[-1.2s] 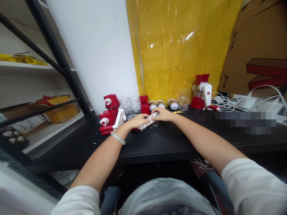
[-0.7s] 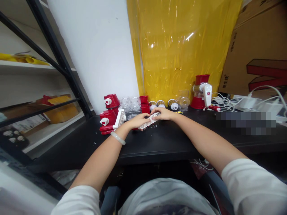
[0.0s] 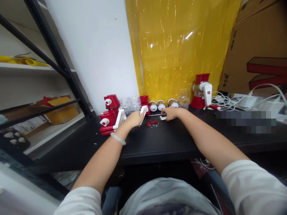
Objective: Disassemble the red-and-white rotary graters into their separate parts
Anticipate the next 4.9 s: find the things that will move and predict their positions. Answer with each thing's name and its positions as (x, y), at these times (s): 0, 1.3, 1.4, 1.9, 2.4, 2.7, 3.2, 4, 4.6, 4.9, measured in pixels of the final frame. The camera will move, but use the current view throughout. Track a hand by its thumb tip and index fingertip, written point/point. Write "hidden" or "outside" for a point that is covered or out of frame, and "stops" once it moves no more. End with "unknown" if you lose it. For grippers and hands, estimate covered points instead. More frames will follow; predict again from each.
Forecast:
white crank handle with red grip: (142, 116) (140, 129) stops
white crank cover strip: (163, 118) (144, 126) (144, 127) (143, 128) (143, 125) (142, 127) (142, 127) (142, 126) stops
left hand: (144, 113)/(141, 117) (143, 120)/(141, 122) (143, 119)/(140, 122) (142, 119)/(139, 125) (142, 119)/(139, 125) (142, 119)/(138, 124) (143, 120)/(139, 126) (144, 123)/(139, 122) (144, 117)/(138, 118) (143, 113)/(138, 116)
right hand: (168, 121)/(162, 115) (143, 123)/(143, 124) (141, 123)/(142, 123) (142, 129)/(142, 127) (144, 131)/(142, 128) (141, 130)/(139, 125) (140, 135)/(143, 130) (140, 134)/(145, 129) (178, 100)/(190, 97) (177, 103)/(189, 100)

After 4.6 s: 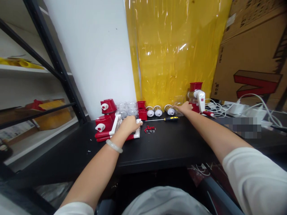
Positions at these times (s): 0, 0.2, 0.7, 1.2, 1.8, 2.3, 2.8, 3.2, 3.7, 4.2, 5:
clear plastic grater housing: (179, 105) (179, 106) (184, 94) (152, 102) (138, 103) (140, 104) (137, 103) (150, 108) (154, 100) (156, 98) (151, 105)
black and yellow screwdriver: (168, 119) (168, 119) (168, 119) (168, 119) (167, 119) (170, 112) (191, 95) (165, 108) (166, 107) (169, 105) (164, 105)
left hand: (142, 123)/(135, 124) (141, 119)/(136, 121) (141, 116)/(138, 118) (152, 116)/(149, 102) (129, 102)/(144, 108) (132, 103)/(143, 107) (139, 105)/(138, 106) (144, 105)/(147, 109) (145, 107)/(146, 103) (153, 114)/(140, 95) (151, 117)/(146, 97)
right hand: (174, 106)/(186, 104) (174, 109)/(184, 106) (179, 99)/(189, 92) (152, 103)/(153, 97) (169, 117)/(172, 118) (171, 110)/(173, 111) (199, 84)/(198, 91) (154, 119)/(150, 110) (157, 112)/(162, 97) (157, 112)/(167, 95) (155, 109)/(160, 103)

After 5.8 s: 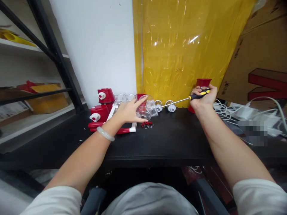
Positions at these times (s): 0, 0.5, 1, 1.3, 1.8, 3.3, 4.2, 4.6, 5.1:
clear plastic grater housing: (147, 109) (147, 109) (143, 107) (142, 106) (141, 106) (141, 107) (141, 106) (141, 107) (140, 105)
black and yellow screwdriver: (193, 97) (194, 96) (184, 96) (181, 97) (180, 96) (178, 100) stops
left hand: (147, 121)/(146, 98) (149, 122)/(147, 97) (142, 119)/(143, 96) (141, 118)/(141, 95) (140, 117)/(140, 95) (140, 118)/(140, 97) (139, 117)/(141, 96) stops
right hand: (210, 82)/(205, 90) (210, 83)/(207, 89) (197, 83)/(194, 93) (190, 88)/(190, 94) (190, 87)/(190, 93) (187, 92)/(185, 96) (183, 95)/(184, 97) (187, 93)/(184, 95) (183, 92)/(186, 97)

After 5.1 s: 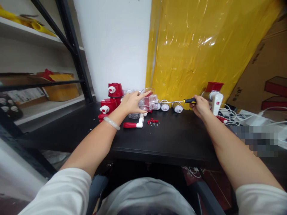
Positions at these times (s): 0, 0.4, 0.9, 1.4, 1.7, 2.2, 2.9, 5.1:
clear plastic grater housing: (148, 102) (149, 102) (150, 98) (146, 95) (145, 94) (144, 97) (145, 100) (146, 103)
black and yellow screwdriver: (187, 101) (188, 100) (200, 92) (196, 93) (191, 94) (187, 95) (186, 99) (184, 104)
left hand: (147, 112)/(149, 92) (147, 112)/(150, 91) (149, 111)/(149, 87) (144, 107)/(145, 85) (143, 106)/(143, 85) (142, 109)/(144, 88) (144, 111)/(146, 90) (145, 113)/(147, 93)
right hand: (193, 93)/(195, 99) (195, 92)/(197, 97) (218, 82)/(219, 84) (225, 81)/(215, 86) (210, 84)/(206, 88) (204, 86)/(198, 91) (196, 92)/(191, 95) (190, 98)/(190, 102)

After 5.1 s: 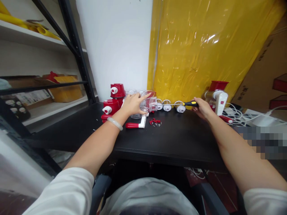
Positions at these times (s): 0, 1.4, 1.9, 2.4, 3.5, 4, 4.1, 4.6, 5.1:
right hand: (193, 98)/(193, 101) (200, 95)/(200, 97) (196, 97)/(199, 97) (197, 98)/(198, 99) (196, 95)/(198, 99) (195, 97)/(198, 99) (198, 98)/(199, 97) (197, 97)/(199, 98) (199, 94)/(201, 98)

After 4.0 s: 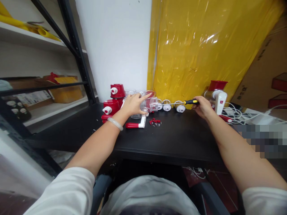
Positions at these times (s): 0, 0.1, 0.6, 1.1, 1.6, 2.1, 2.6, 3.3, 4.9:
black and yellow screwdriver: (187, 102) (188, 102) (188, 102) (190, 102) (193, 98) (194, 98) (193, 99) hidden (191, 100)
right hand: (194, 97)/(197, 99) (197, 97)/(198, 97) (196, 97)/(198, 98) (198, 94)/(200, 98) (203, 95)/(205, 97) stops

